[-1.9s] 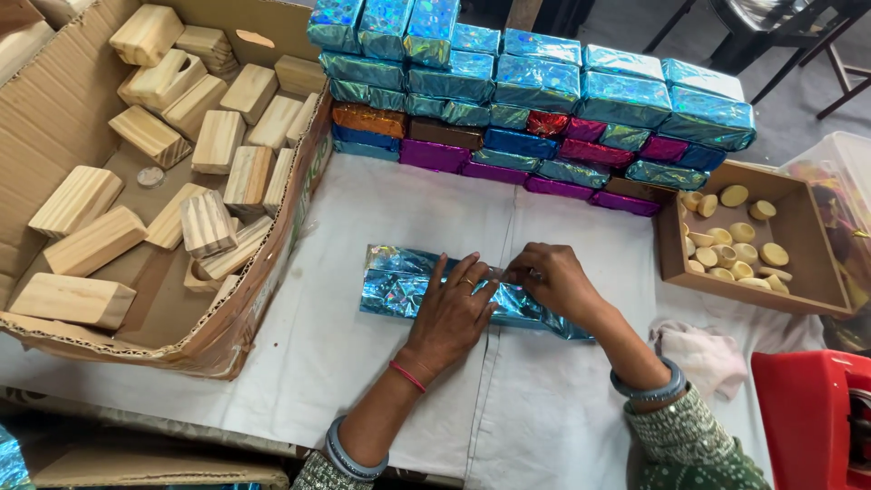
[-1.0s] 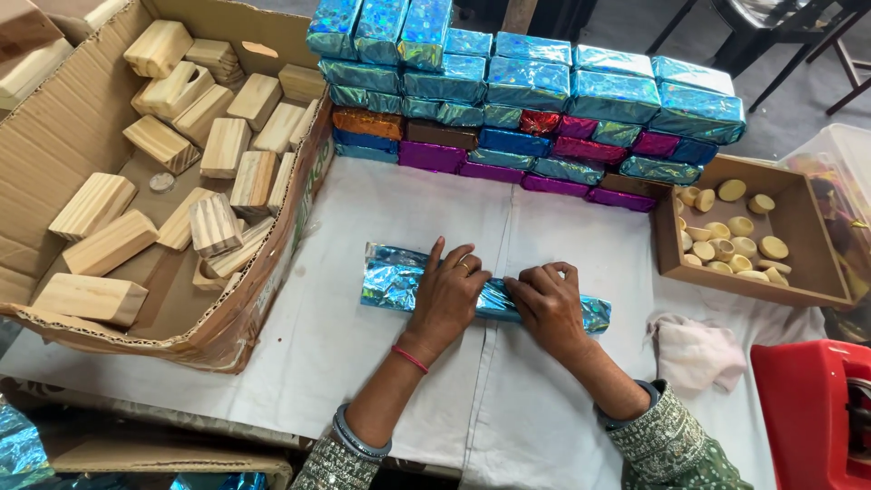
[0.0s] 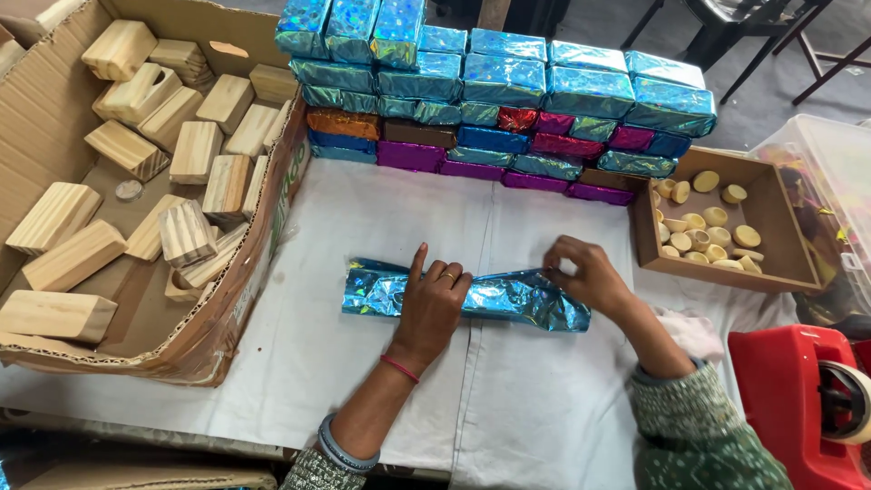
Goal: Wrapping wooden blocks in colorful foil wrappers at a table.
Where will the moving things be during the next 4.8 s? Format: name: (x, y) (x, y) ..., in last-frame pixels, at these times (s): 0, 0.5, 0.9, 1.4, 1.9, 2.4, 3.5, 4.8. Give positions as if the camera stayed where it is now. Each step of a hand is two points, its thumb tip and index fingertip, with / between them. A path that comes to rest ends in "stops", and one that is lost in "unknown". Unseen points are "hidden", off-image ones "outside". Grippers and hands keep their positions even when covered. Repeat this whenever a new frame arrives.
left hand: (455, 285)/(466, 277) (452, 289)/(463, 276) (453, 287)/(463, 277) (452, 287)/(462, 278) (453, 287)/(462, 275) (455, 288)/(462, 275) (405, 282)/(412, 274) (466, 313)/(464, 271)
right hand: (547, 277)/(541, 270) (591, 300)/(593, 297) (573, 301)/(562, 284) (567, 296)/(558, 279) (570, 310)/(578, 306) (509, 310)/(500, 284) (478, 310)/(478, 287) (483, 312)/(484, 288)

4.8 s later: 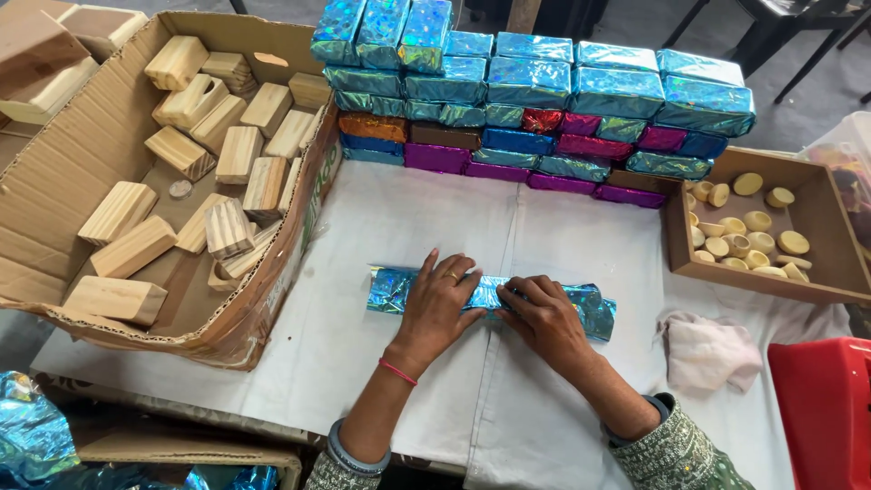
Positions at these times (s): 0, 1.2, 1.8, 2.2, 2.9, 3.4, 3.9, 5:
left hand: (482, 314)/(480, 272) (484, 317)/(483, 298) (465, 295)/(468, 276) (433, 285)/(435, 276) (475, 296)/(471, 271) (487, 310)/(484, 293) (486, 310)/(484, 292) (483, 322)/(482, 294)
right hand: (499, 313)/(500, 290) (500, 311)/(494, 288) (497, 317)/(493, 292) (496, 316)/(494, 292) (497, 315)/(494, 293) (502, 314)/(505, 282) (500, 316)/(499, 282) (629, 308)/(619, 286)

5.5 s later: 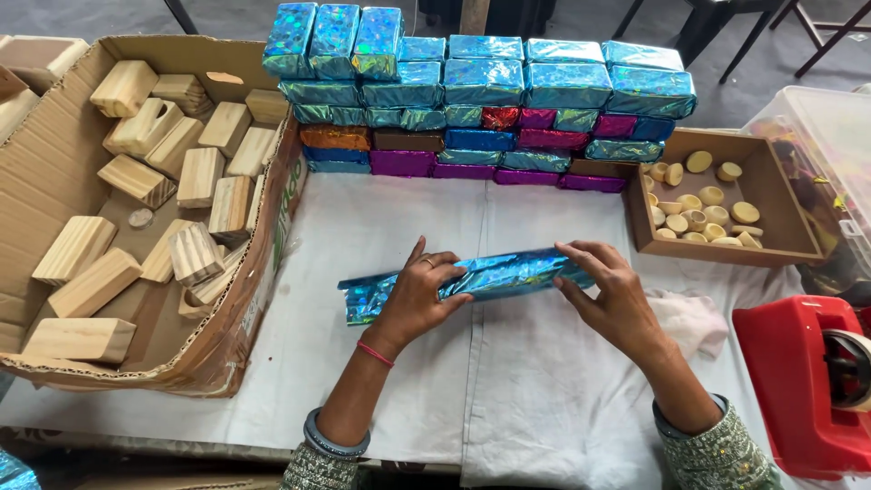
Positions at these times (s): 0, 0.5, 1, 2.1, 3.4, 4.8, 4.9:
left hand: (470, 302)/(465, 275) (473, 304)/(470, 278) (477, 302)/(470, 282) (484, 302)/(472, 285) (473, 293)/(465, 288) (445, 350)/(444, 355) (445, 353)/(444, 358)
right hand: (559, 280)/(555, 243) (504, 282)/(489, 264) (494, 280)/(490, 276) (495, 280)/(490, 269) (515, 261)/(511, 242) (498, 313)/(487, 263) (494, 309)/(486, 261)

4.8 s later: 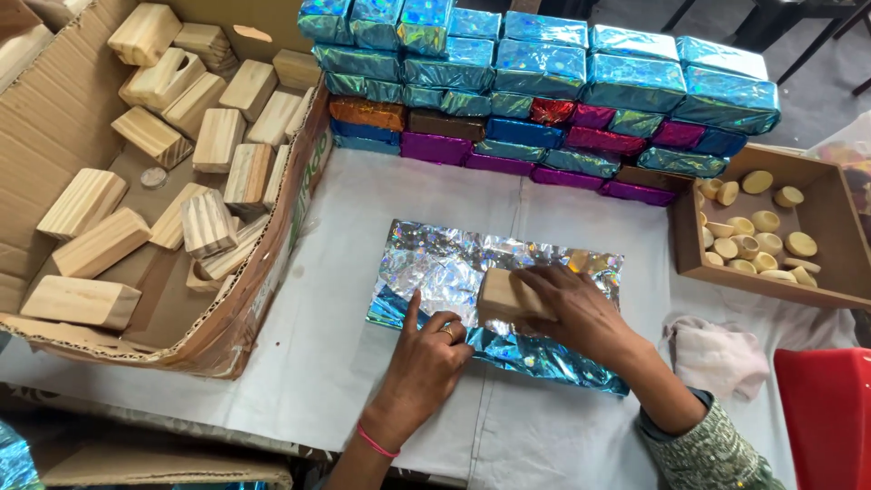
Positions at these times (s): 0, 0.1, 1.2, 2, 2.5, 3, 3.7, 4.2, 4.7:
blue holographic foil wrapper: (495, 302) (494, 303) (493, 301) (493, 290) (500, 282) stops
left hand: (462, 357)/(461, 361) (461, 359)/(460, 364) (463, 359)/(464, 361) (473, 339)/(473, 336) (477, 297)/(478, 288) (410, 284)/(411, 276) (531, 341)/(526, 288) (521, 338)/(517, 285) (520, 339)/(517, 285)
right hand: (523, 324)/(518, 270) (518, 319)/(516, 267) (515, 329)/(510, 277) (551, 352)/(543, 339) (557, 307)/(559, 307) (555, 301)/(559, 302) (554, 302)/(556, 298) (577, 327)/(579, 299) (635, 299)/(628, 287)

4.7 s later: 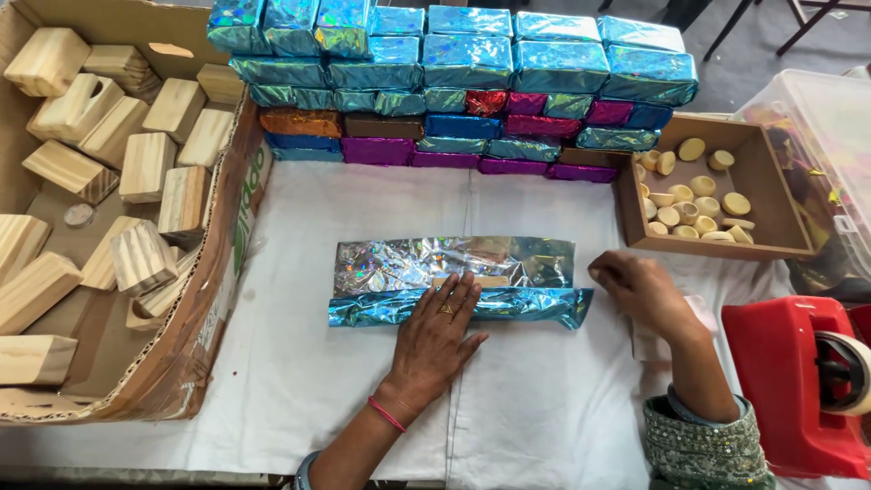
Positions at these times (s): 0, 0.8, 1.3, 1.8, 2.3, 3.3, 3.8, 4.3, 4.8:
left hand: (485, 335)/(476, 282) (477, 333)/(476, 279) (482, 339)/(481, 281) (483, 336)/(480, 281) (488, 337)/(479, 301) (492, 336)/(477, 292) (488, 335)/(477, 293) (489, 336)/(475, 294) (472, 332)/(461, 288)
right hand: (593, 281)/(586, 269) (602, 314)/(590, 274) (575, 295)/(573, 283) (502, 288)/(502, 263) (496, 291)/(496, 274) (469, 246)/(476, 236) (485, 276)/(479, 271) (492, 289)/(481, 282) (491, 301)/(478, 288)

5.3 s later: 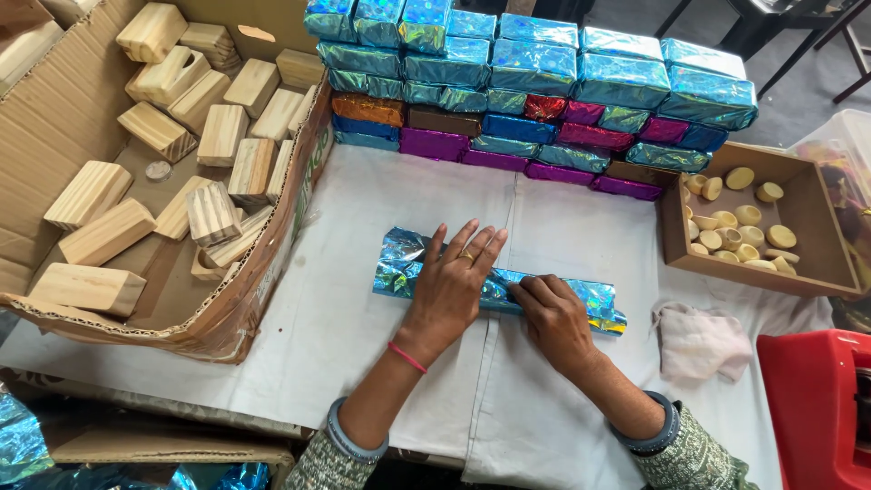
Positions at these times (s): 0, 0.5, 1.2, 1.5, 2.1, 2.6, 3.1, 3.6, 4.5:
left hand: (475, 270)/(503, 229) (441, 276)/(448, 277) (500, 302)/(503, 273) (498, 309)/(498, 286) (497, 308)/(496, 288) (496, 308)/(498, 285) (496, 309)/(497, 287) (494, 307)/(498, 290) (493, 302)/(493, 286)
right hand: (522, 304)/(511, 283) (526, 304)/(512, 284) (525, 305)/(513, 285) (525, 303)/(513, 284) (571, 304)/(576, 282) (575, 308)/(564, 288) (605, 314)/(593, 292) (553, 323)/(543, 295) outside

